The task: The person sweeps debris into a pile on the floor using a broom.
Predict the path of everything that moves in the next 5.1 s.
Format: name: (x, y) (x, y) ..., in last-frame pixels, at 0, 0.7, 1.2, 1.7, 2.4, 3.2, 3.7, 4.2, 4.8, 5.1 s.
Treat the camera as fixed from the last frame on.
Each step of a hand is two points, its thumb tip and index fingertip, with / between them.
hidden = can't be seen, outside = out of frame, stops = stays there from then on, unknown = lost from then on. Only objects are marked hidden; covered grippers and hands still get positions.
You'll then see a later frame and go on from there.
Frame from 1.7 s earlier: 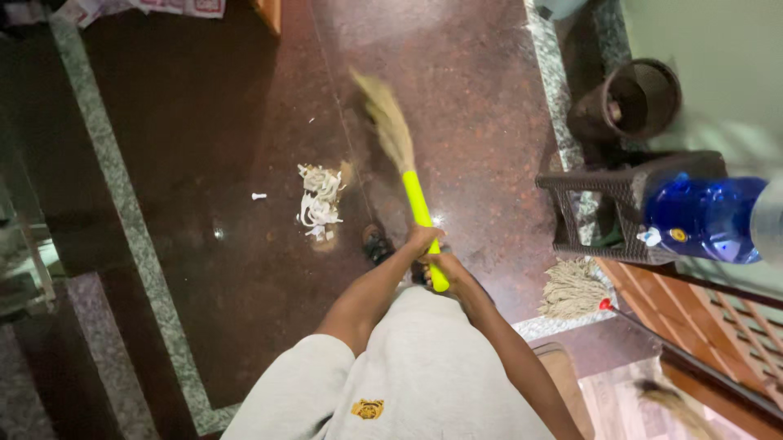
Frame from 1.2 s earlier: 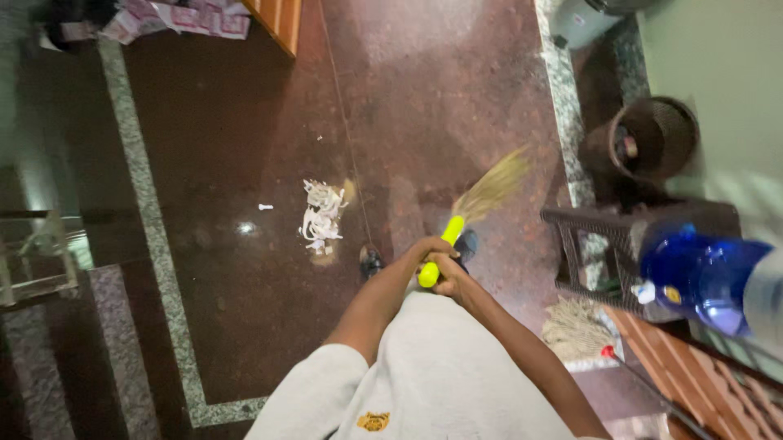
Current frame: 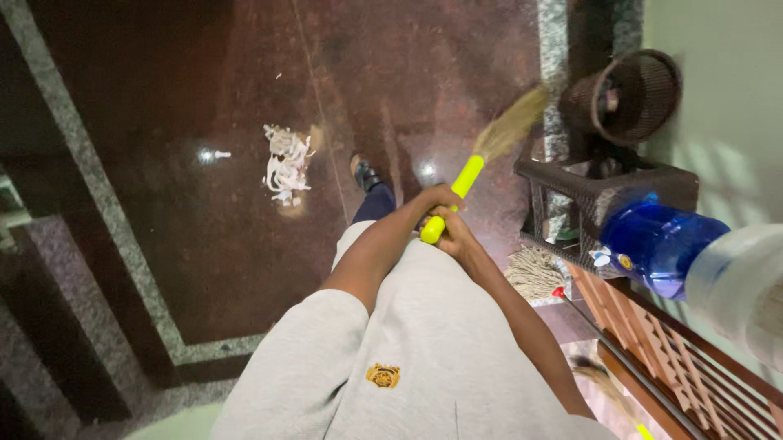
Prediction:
grass broom with neon yellow handle: (478, 159) (367, 135) (462, 111) (428, 131) (564, 106) (486, 104) (576, 76) (480, 58) outside (512, 36)
left hand: (466, 204)/(456, 204) (410, 162)/(409, 177) (471, 179)/(464, 184) (464, 158)/(459, 166) (547, 162)/(534, 166) (520, 140)/(509, 148) (571, 131)/(554, 137) (510, 106)/(501, 116) (526, 75)/(520, 82) (525, 97)/(514, 110)
right hand: (430, 209)/(429, 211) (391, 200)/(391, 202) (430, 199)/(429, 198) (447, 191)/(446, 196) (519, 173)/(511, 174) (504, 167)/(499, 172) (536, 141)/(530, 140) (484, 124)/(479, 130) (496, 107)/(495, 107) (490, 105)/(489, 110)

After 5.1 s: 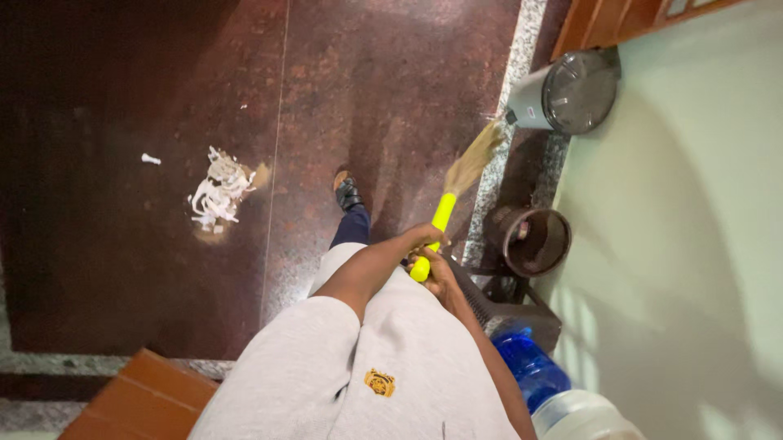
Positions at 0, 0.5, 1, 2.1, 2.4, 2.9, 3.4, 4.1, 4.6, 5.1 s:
grass broom with neon yellow handle: (450, 196) (371, 156) (440, 76) (394, 103) (427, 75) (401, 141) (352, 130) (354, 167) (326, 121) (409, 118)
left hand: (448, 243)/(438, 248) (415, 196)/(409, 200) (469, 142)/(458, 146) (449, 122)/(444, 131) (472, 125)/(462, 127) (441, 160)/(437, 170) (424, 148)/(421, 153) (410, 174)/(407, 180) (401, 145)/(394, 146) (445, 140)/(438, 147)
right hand: (419, 247)/(416, 248) (396, 225)/(393, 226) (445, 163)/(439, 169) (452, 155)/(451, 161) (456, 157)/(455, 162) (421, 186)/(420, 194) (424, 183)/(425, 186) (400, 208)/(400, 215) (398, 186)/(397, 188) (416, 152)/(413, 162)

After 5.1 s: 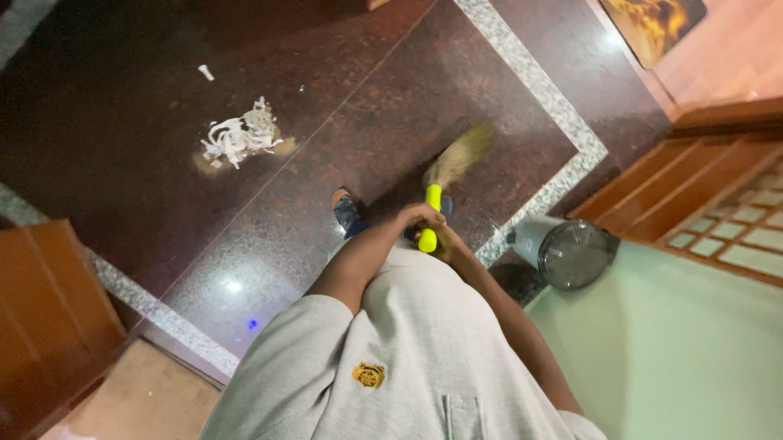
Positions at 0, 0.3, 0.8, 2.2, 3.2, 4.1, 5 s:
grass broom with neon yellow handle: (436, 186) (426, 156) (467, 106) (373, 40) (418, 115) (390, 188) (358, 230)
left hand: (451, 221)/(442, 222) (455, 190)/(447, 196) (487, 173)/(479, 173) (429, 78)/(427, 83) (463, 126)/(461, 135) (446, 200)/(450, 203) (402, 228)/(408, 231)
right hand: (424, 214)/(416, 220) (428, 202)/(427, 209) (471, 190)/(468, 194) (420, 103)/(421, 109) (459, 156)/(456, 161) (436, 239)/(434, 241) (388, 267)/(391, 267)

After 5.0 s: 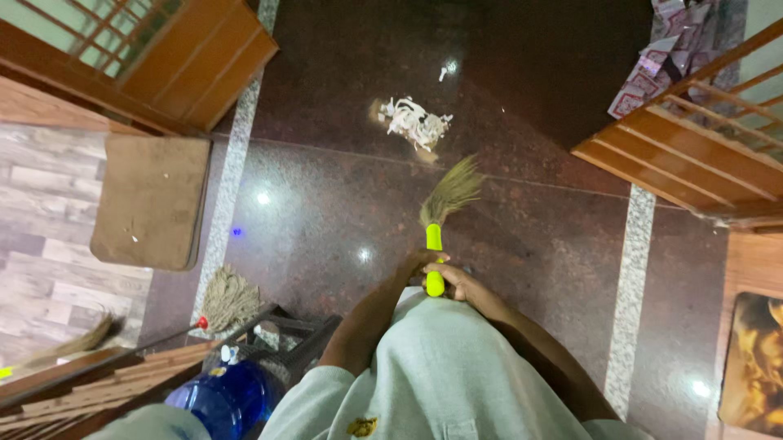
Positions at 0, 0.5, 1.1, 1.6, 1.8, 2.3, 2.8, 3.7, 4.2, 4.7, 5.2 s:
grass broom with neon yellow handle: (433, 225) (487, 187) (456, 172) (450, 157) (436, 183) (369, 179) (378, 153) (341, 78) (363, 71) (338, 124) (341, 92)
pile of white paper scraps and dust: (415, 125) (415, 125) (415, 125) (415, 125) (415, 125) (415, 125) (415, 125) (380, 57) (375, 44) (375, 44) (382, 61)
left hand: (458, 259)/(455, 267) (482, 241)/(477, 247) (430, 211)/(427, 215) (422, 208)/(418, 208) (399, 224)/(395, 223) (352, 216)/(343, 216) (349, 197)/(344, 198) (327, 123)/(321, 130) (339, 123)/(338, 129) (322, 158)/(318, 164) (328, 141)/(328, 145)
right hand: (422, 266)/(422, 270) (452, 244)/(449, 246) (395, 190)/(397, 194) (383, 192)/(386, 193) (366, 197)/(366, 200) (318, 192)/(317, 190) (314, 179)/(313, 181) (289, 95)/(286, 99) (300, 106)/(301, 110) (295, 131)/(292, 132) (293, 128)/(296, 129)

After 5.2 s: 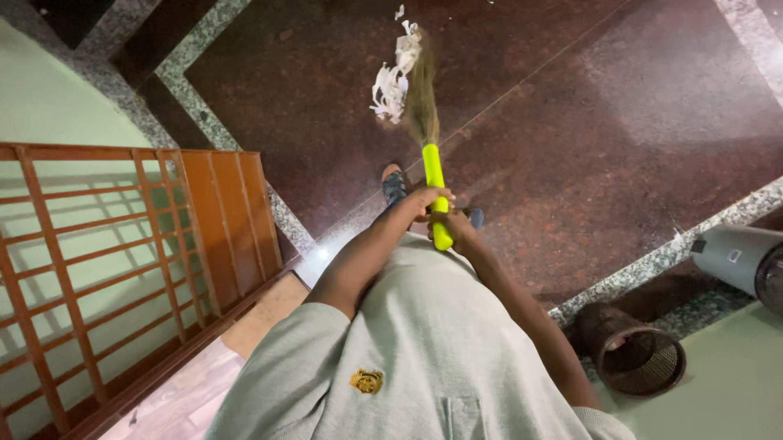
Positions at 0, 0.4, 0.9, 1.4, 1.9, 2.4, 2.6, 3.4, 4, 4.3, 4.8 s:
grass broom with neon yellow handle: (429, 145) (501, 141) (460, 165) (440, 151) (477, 138) (514, 193) (475, 192) (467, 179) (534, 176) (534, 204) (454, 156)
left hand: (458, 193)/(456, 196) (505, 205)/(496, 210) (483, 214)/(472, 224) (470, 189)/(459, 202) (496, 192)/(483, 198) (481, 244)/(472, 240) (469, 244)/(460, 240) (457, 226)/(446, 219) (496, 236)/(489, 230) (484, 250)/(475, 245) (476, 204)/(466, 221)
right hand: (432, 216)/(430, 213) (459, 213)/(456, 214) (443, 213)/(440, 218) (437, 207)/(435, 210) (451, 210)/(449, 210) (444, 224)/(444, 222) (434, 227)/(433, 227) (431, 216)/(427, 216) (464, 225)/(465, 223) (455, 226)/(451, 222) (436, 219)/(436, 221)

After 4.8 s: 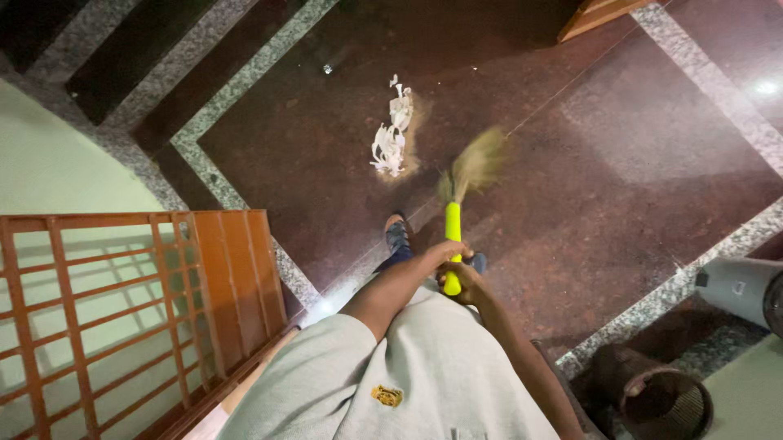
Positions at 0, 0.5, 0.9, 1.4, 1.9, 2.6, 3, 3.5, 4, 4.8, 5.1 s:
grass broom with neon yellow handle: (454, 204) (503, 194) (455, 249) (455, 238) (528, 323) (468, 280) (530, 299) (484, 337) (458, 251) (450, 252) (439, 213)
left hand: (479, 248)/(470, 264) (483, 261)/(473, 255) (446, 296)/(437, 295) (471, 289)/(463, 294) (498, 363)/(489, 354) (473, 320)/(460, 323) (498, 346)/(491, 344) (468, 367)/(453, 365) (460, 305)/(457, 304) (443, 296)/(435, 297) (446, 261)/(440, 259)
right hand: (441, 264)/(441, 265) (451, 266)/(447, 265) (418, 278)/(414, 278) (433, 302)/(431, 302) (465, 350)/(462, 345) (435, 331)/(435, 329) (460, 356)/(460, 352) (441, 344)/(436, 346) (434, 313)/(431, 314) (411, 287)/(407, 289) (415, 263)/(413, 266)

